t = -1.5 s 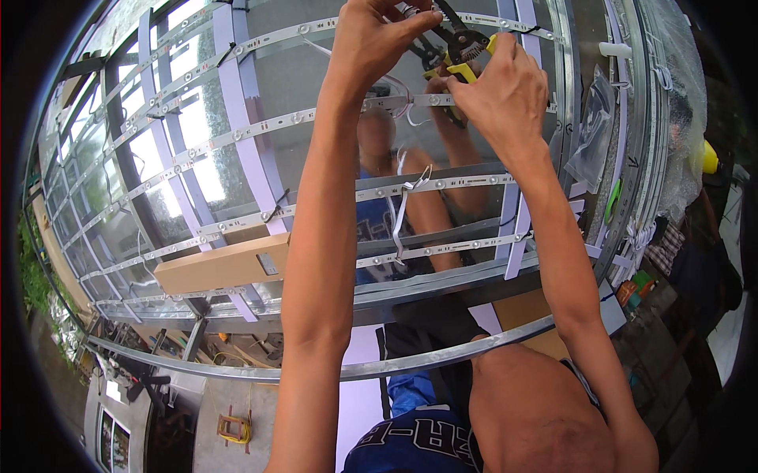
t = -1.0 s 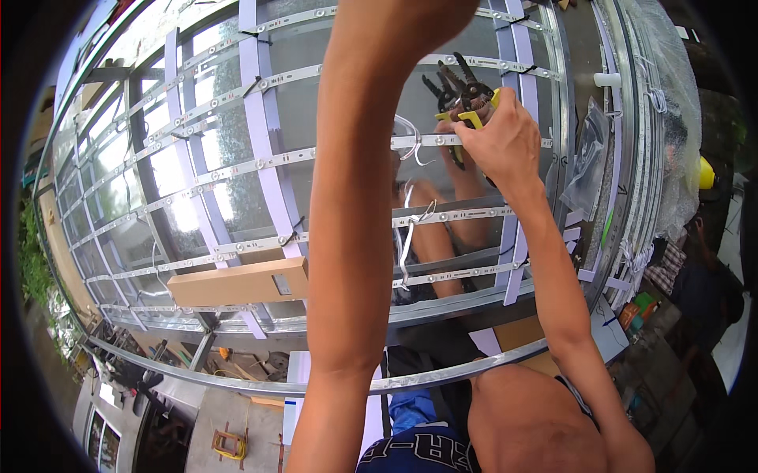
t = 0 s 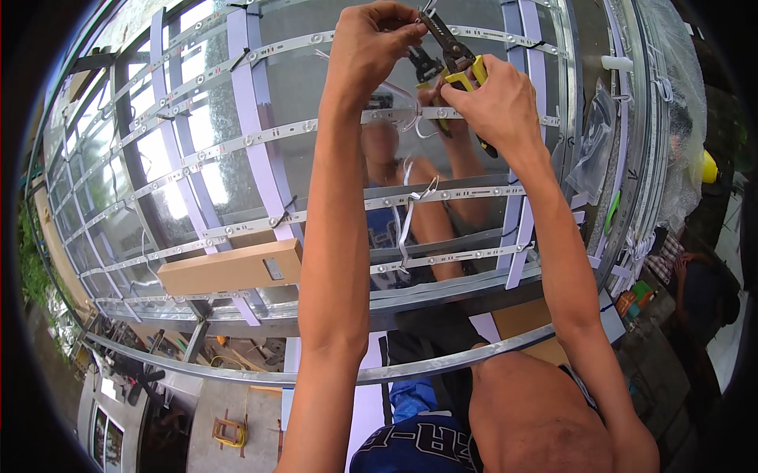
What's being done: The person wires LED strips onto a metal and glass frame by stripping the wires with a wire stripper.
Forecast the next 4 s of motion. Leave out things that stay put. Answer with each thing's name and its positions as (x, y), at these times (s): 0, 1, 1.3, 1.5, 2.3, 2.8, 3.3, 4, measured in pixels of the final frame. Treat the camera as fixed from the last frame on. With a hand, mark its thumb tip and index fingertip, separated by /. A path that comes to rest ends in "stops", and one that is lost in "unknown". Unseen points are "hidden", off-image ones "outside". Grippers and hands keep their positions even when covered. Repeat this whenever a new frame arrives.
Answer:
yellow and black wire stripper: (459, 61) (455, 67) (453, 67) (454, 66) (723, 187) (558, 54) (488, 38) (518, 11)
thin white wire: (423, 14) (421, 16) (421, 14) (424, 13) (420, 14) outside outside outside
left hand: (415, 29)/(418, 26) (415, 34)/(422, 28) (415, 33)/(423, 25) (418, 33)/(425, 25) (414, 31)/(414, 22) (429, 15)/(411, 6) outside (466, 1)/outside
right hand: (444, 89)/(473, 80) (442, 92)/(467, 86) (439, 94)/(462, 93) (441, 94)/(464, 92) (741, 206)/(735, 176) (537, 75)/(559, 73) (469, 58)/(484, 61) (499, 5)/outside

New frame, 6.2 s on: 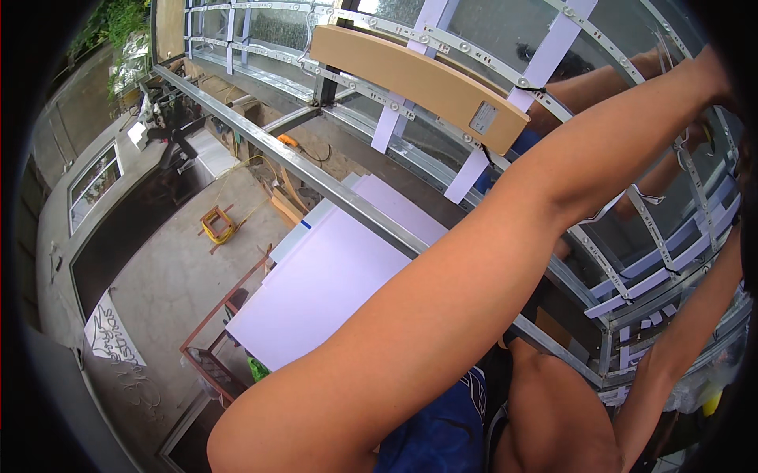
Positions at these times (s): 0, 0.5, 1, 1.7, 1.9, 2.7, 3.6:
yellow and black wire stripper: hidden hidden hidden (726, 123) hidden hidden (731, 141)

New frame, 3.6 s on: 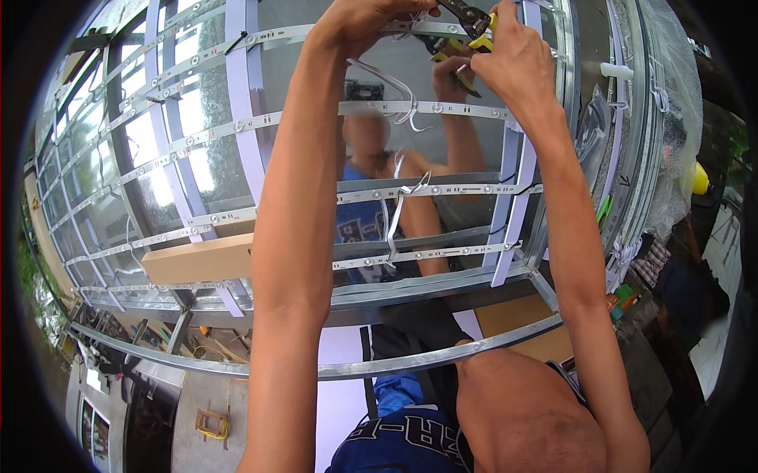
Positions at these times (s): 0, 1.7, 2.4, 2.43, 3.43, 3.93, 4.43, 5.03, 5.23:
yellow and black wire stripper: (477, 24) (468, 16) (479, 24) (478, 23) (485, 22) (515, 31) (468, 25) stops
thin white wire: (419, 15) (420, 10) (426, 7) (426, 6) (432, 3) outside (426, 8) stops
left hand: (429, 1)/(434, 2) outside outside/(433, 2) outside/(433, 2) outside outside outside outside outside
right hand: (463, 50)/(503, 25) (467, 40)/(487, 25) (476, 48)/(503, 33) (476, 49)/(502, 33) (481, 47)/(506, 28) (515, 51)/(529, 31) (462, 50)/(486, 37) stops

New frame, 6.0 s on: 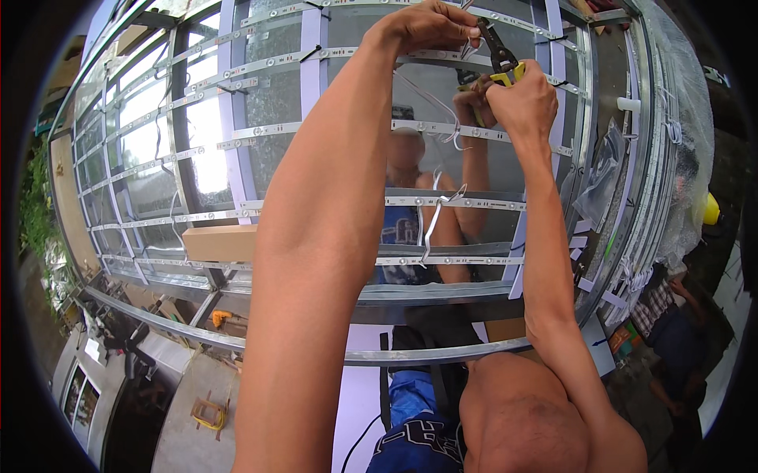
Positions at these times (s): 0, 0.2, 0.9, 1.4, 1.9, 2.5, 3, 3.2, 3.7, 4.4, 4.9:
yellow and black wire stripper: (505, 63) (505, 61) (494, 63) (492, 63) (492, 64) (630, 45) (514, 92) (495, 87) (491, 84) (506, 77) (500, 62)
left hand: (474, 35)/(474, 36) (474, 32)/(474, 34) (459, 34)/(464, 32) (460, 33)/(465, 32) (460, 33)/(462, 34) (462, 34)/(464, 36) (458, 37)/(463, 36) (457, 39)/(463, 36) (466, 40)/(467, 38) stops
right hand: (495, 83)/(515, 71) (497, 83)/(516, 69) (491, 86)/(510, 70) (487, 85)/(507, 74) (487, 86)/(506, 75) (592, 41)/(601, 49) (499, 108)/(517, 104) (484, 104)/(500, 104) (479, 101)/(491, 106) (487, 94)/(510, 89) (491, 82)/(518, 75)

